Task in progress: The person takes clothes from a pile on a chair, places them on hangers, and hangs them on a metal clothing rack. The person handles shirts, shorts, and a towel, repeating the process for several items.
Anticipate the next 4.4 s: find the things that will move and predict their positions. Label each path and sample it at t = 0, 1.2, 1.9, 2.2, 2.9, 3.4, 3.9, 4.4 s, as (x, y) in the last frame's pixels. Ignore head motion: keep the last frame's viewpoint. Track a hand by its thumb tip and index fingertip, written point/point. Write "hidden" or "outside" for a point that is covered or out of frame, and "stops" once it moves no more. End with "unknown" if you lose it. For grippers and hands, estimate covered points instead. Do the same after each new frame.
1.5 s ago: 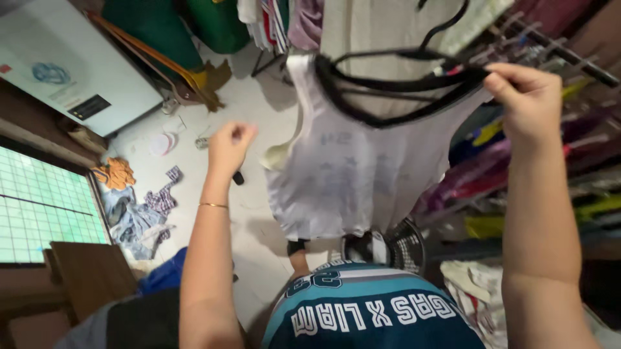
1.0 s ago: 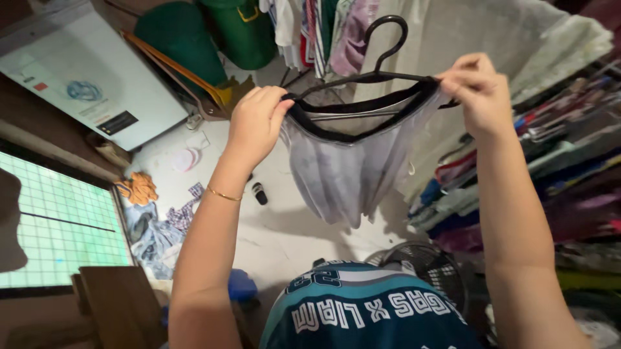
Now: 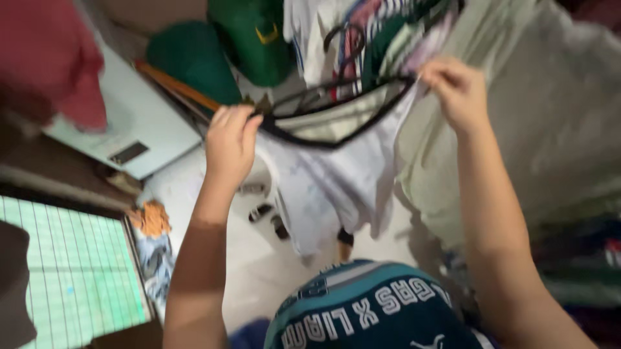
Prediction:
white jersey with black trim: (330, 184) (251, 18) outside outside outside outside hidden hidden
black plastic hanger: (337, 87) outside outside outside outside hidden hidden hidden
left hand: (259, 117)/(254, 111) outside outside outside outside outside (473, 97)/(486, 94) (569, 293)/(583, 297)
right hand: (424, 73)/(424, 67) (250, 6)/(249, 4) outside outside outside (443, 6)/(446, 1) (483, 279)/(487, 276) outside

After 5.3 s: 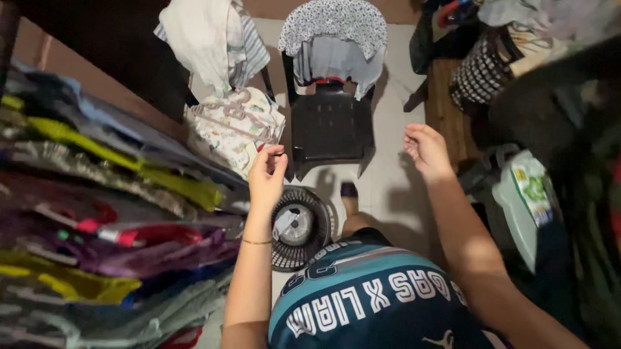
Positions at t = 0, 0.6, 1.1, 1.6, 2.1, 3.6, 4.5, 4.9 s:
white speckled shorts: (333, 21) (333, 21) (351, 19) outside (274, 97) (218, 180) (226, 217) (263, 249)
pink plastic hanger: (238, 124) (238, 124) (238, 124) (238, 124) (238, 124) (270, 109) (269, 130) (254, 213)
left hand: (284, 157)/(281, 149) (324, 107)/(321, 104) (325, 98)/(322, 96) (307, 34)/(299, 21) (251, 174)/(254, 178) (247, 220)/(232, 214) (253, 245)/(228, 234) (258, 266)/(247, 261)
right hand: (411, 131)/(410, 128) (373, 75)/(374, 73) (387, 53)/(387, 49) outside (280, 31)/(278, 30) (292, 124)/(299, 117) (283, 85)/(278, 83) (262, 181)/(254, 182)

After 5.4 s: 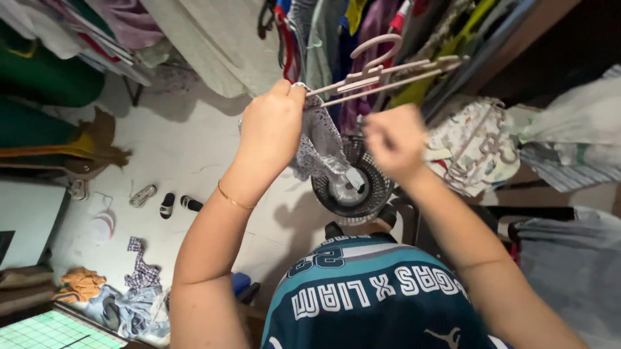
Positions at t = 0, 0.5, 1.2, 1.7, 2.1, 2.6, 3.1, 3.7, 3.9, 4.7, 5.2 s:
white speckled shorts: (315, 141) (270, 157) (268, 162) (316, 138) (339, 131) (366, 126) (358, 107) (513, 112) (573, 148) outside outside
pink plastic hanger: (374, 78) (276, 89) (260, 132) (314, 99) (355, 76) (346, 91) (368, 39) outside (605, 63) outside outside
left hand: (291, 107)/(297, 100) (208, 124)/(206, 123) (203, 159)/(202, 156) (247, 121)/(243, 116) (282, 94)/(282, 86) (288, 120)/(282, 115) (273, 57)/(274, 54) (387, 47)/(379, 48) (445, 64)/(442, 60) outside outside
right hand: (368, 129)/(366, 121) (364, 141)/(353, 138) (374, 109)/(367, 105) (407, 93)/(400, 78) (444, 77)/(439, 73) (443, 24)/outside (464, 69)/(462, 63) outside outside outside outside

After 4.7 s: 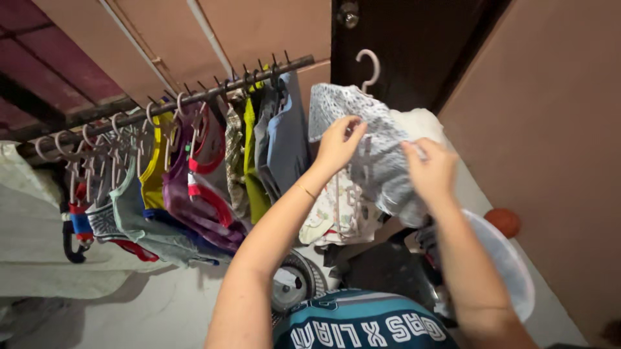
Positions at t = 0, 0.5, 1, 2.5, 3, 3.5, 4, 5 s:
white speckled shorts: (374, 145) (347, 106) (323, 111) (297, 63) stops
pink plastic hanger: (367, 87) (324, 59) (312, 56) hidden hidden hidden hidden hidden
white tank top with red patch: (500, 267) (500, 267) (500, 267) (427, 191) (425, 203) (419, 195) (414, 181) (355, 159)
left hand: (364, 128)/(357, 121) (352, 96)/(345, 101) (322, 92)/(323, 91) (395, 171)/(392, 158) (387, 174)/(381, 168) (410, 184)/(418, 200) (385, 183)/(395, 178) (342, 170)/(340, 163)
right hand: (404, 144)/(411, 146) (357, 113)/(362, 118) (329, 117)/(334, 109) (475, 255)/(472, 252) (463, 257)/(457, 255) (394, 223)/(393, 219) (421, 220)/(393, 206) (359, 170)/(352, 173)

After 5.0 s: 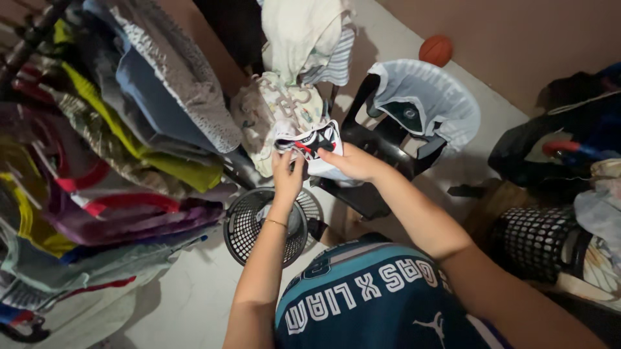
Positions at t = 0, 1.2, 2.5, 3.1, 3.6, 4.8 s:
white tank top with red patch: (312, 150) (311, 179) (274, 172) (264, 186) (163, 292) outside
pink plastic hanger: (286, 107) (286, 107) (319, 94) (311, 92) (267, 112) outside
left hand: (301, 157)/(295, 149) (278, 204)/(279, 191) (264, 199)/(249, 178) (242, 214)/(226, 193) (132, 345)/(84, 311) outside
right hand: (321, 155)/(314, 158) (324, 159)/(313, 158) (335, 120)/(343, 118) (345, 103)/(338, 92) (329, 70)/(328, 67) (209, 341)/outside

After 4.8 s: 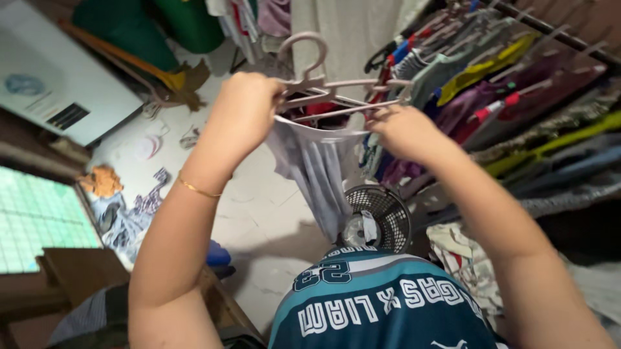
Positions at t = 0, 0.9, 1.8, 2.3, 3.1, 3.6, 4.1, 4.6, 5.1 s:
white tank top with red patch: (315, 160) (298, 168) (294, 159) (286, 145) (290, 114) (245, 74) (221, 13) outside outside
pink plastic hanger: (320, 92) (283, 114) (295, 94) (287, 67) (328, 0) outside outside outside outside
left hand: (276, 99)/(279, 99) (255, 125)/(258, 118) (224, 125)/(222, 124) (204, 96)/(199, 96) (210, 131)/(191, 138) (187, 86)/(183, 89) outside outside outside
right hand: (384, 138)/(370, 127) (341, 110)/(338, 98) (363, 81)/(359, 75) (353, 61)/(357, 54) (382, 2)/(381, 1) outside outside outside outside

